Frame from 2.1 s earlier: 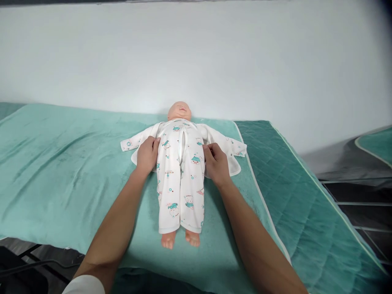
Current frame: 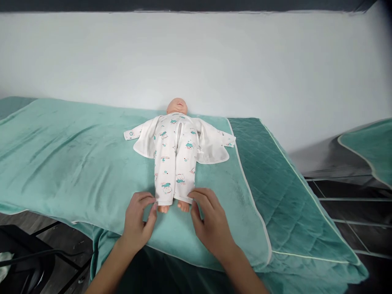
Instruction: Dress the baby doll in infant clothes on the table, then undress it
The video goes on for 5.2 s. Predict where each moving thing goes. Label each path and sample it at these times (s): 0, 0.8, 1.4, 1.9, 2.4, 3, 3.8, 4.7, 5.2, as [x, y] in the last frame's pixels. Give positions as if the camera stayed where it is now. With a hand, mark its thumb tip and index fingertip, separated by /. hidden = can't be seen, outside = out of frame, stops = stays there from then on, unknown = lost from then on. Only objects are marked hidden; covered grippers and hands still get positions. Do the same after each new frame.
white baby shirt with teal print: [208, 138] [208, 138] [208, 138] [208, 138] [208, 138] [208, 138] [209, 142] [186, 136] [182, 143]
white baby pants with teal print: [175, 158] [176, 158] [176, 157] [176, 155] [179, 156] [177, 160] [177, 167] stops
left hand: [153, 206]/[157, 201] [172, 204]/[177, 199] [151, 169]/[154, 161] [166, 156]/[168, 143] [168, 160]/[168, 152] [154, 169]/[157, 174] [141, 147]/[135, 145] [167, 142]/[163, 147] [170, 120]/[174, 121]
right hand: [193, 204]/[185, 198] [193, 207]/[188, 207] [199, 174]/[191, 164] [193, 161]/[189, 161] [197, 168]/[187, 169] [196, 171]/[189, 176] [218, 153]/[221, 150] [195, 125]/[196, 130] [182, 115]/[185, 118]

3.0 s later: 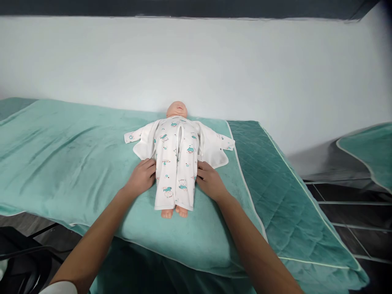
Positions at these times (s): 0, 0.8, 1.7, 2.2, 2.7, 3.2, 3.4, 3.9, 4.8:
white baby shirt with teal print: [209, 143] [209, 144] [182, 124] [180, 130] [180, 129] [179, 130] [179, 130] [178, 130] [175, 134]
white baby pants with teal print: [176, 163] [176, 172] stops
left hand: [154, 171]/[157, 176] [140, 148]/[135, 147] [167, 144]/[163, 149] [170, 123]/[173, 123] [177, 115]/[180, 117] [180, 112]/[181, 116] [179, 114]/[180, 115] [182, 115]/[179, 116] [177, 123]/[177, 125]
right hand: [195, 173]/[188, 178] [217, 156]/[220, 153] [194, 128]/[195, 133] [181, 117]/[185, 121] [184, 113]/[183, 118] [182, 114]/[180, 116] [181, 115]/[180, 116] [178, 121]/[179, 119] [179, 129]/[180, 125]

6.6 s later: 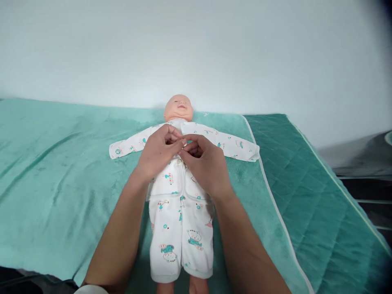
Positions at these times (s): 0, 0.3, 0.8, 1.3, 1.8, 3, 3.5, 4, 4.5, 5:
white baby shirt with teal print: [181, 166] [178, 163] [183, 150] [183, 157] [184, 158] [184, 156] [183, 156] [183, 156] [182, 156] [180, 161]
left hand: [186, 140]/[182, 139] [182, 142]/[180, 141] [182, 167]/[180, 170] [182, 163]/[178, 165] [182, 163]/[178, 166] [184, 165]/[180, 169] [177, 169]/[180, 168] [178, 169]/[178, 163] [180, 172]/[178, 168] [176, 174]/[172, 177]
right hand: [182, 151]/[180, 141] [183, 155]/[184, 142] [187, 173]/[188, 171] [190, 174]/[190, 173] [193, 165]/[198, 173] [185, 160]/[188, 167] [186, 159]/[189, 166] [182, 162]/[188, 168] [181, 164]/[186, 168] [183, 168]/[190, 180]

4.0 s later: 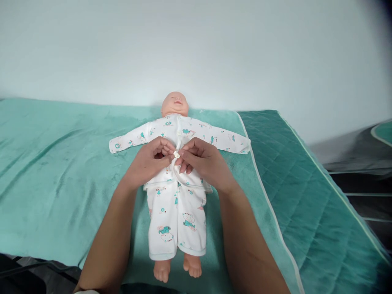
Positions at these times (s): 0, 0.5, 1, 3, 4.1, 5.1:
left hand: [174, 157]/[174, 153] [176, 160]/[174, 157] [171, 161]/[168, 165] [119, 143]/[121, 134] [137, 142]/[144, 133] [138, 140]/[146, 134]
right hand: [177, 151]/[183, 156] [176, 152]/[181, 157] [178, 156]/[184, 167] unknown

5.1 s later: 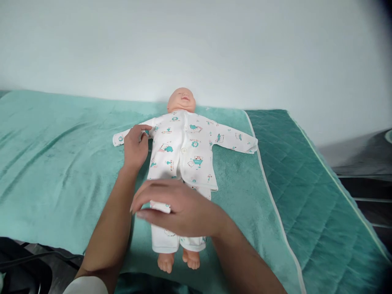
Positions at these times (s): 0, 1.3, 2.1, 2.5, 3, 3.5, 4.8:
left hand: [144, 136]/[151, 130] [180, 143]/[187, 129] [176, 129]/[189, 122] [175, 128]/[187, 121] [176, 128]/[187, 120] [175, 128]/[188, 116] outside
right hand: [137, 212]/[134, 215] [192, 143]/[185, 141] [186, 142]/[185, 126] [185, 128]/[182, 119] stops

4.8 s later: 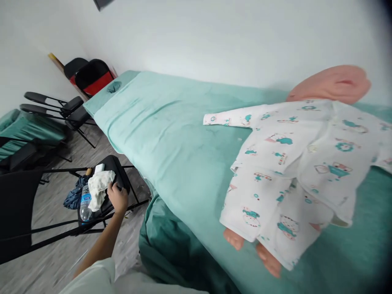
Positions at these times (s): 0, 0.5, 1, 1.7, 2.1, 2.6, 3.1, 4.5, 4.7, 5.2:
cream patterned baby garment: [100, 186] [101, 180] [96, 173] hidden outside outside stops
left hand: [123, 187]/[118, 181] [106, 188]/[96, 185] [99, 175]/[94, 174] outside [245, 236]/[262, 237] [226, 205]/[227, 210] [309, 107]/[325, 102] [329, 97]/[345, 94] [329, 97]/[349, 92] [323, 100]/[349, 100]

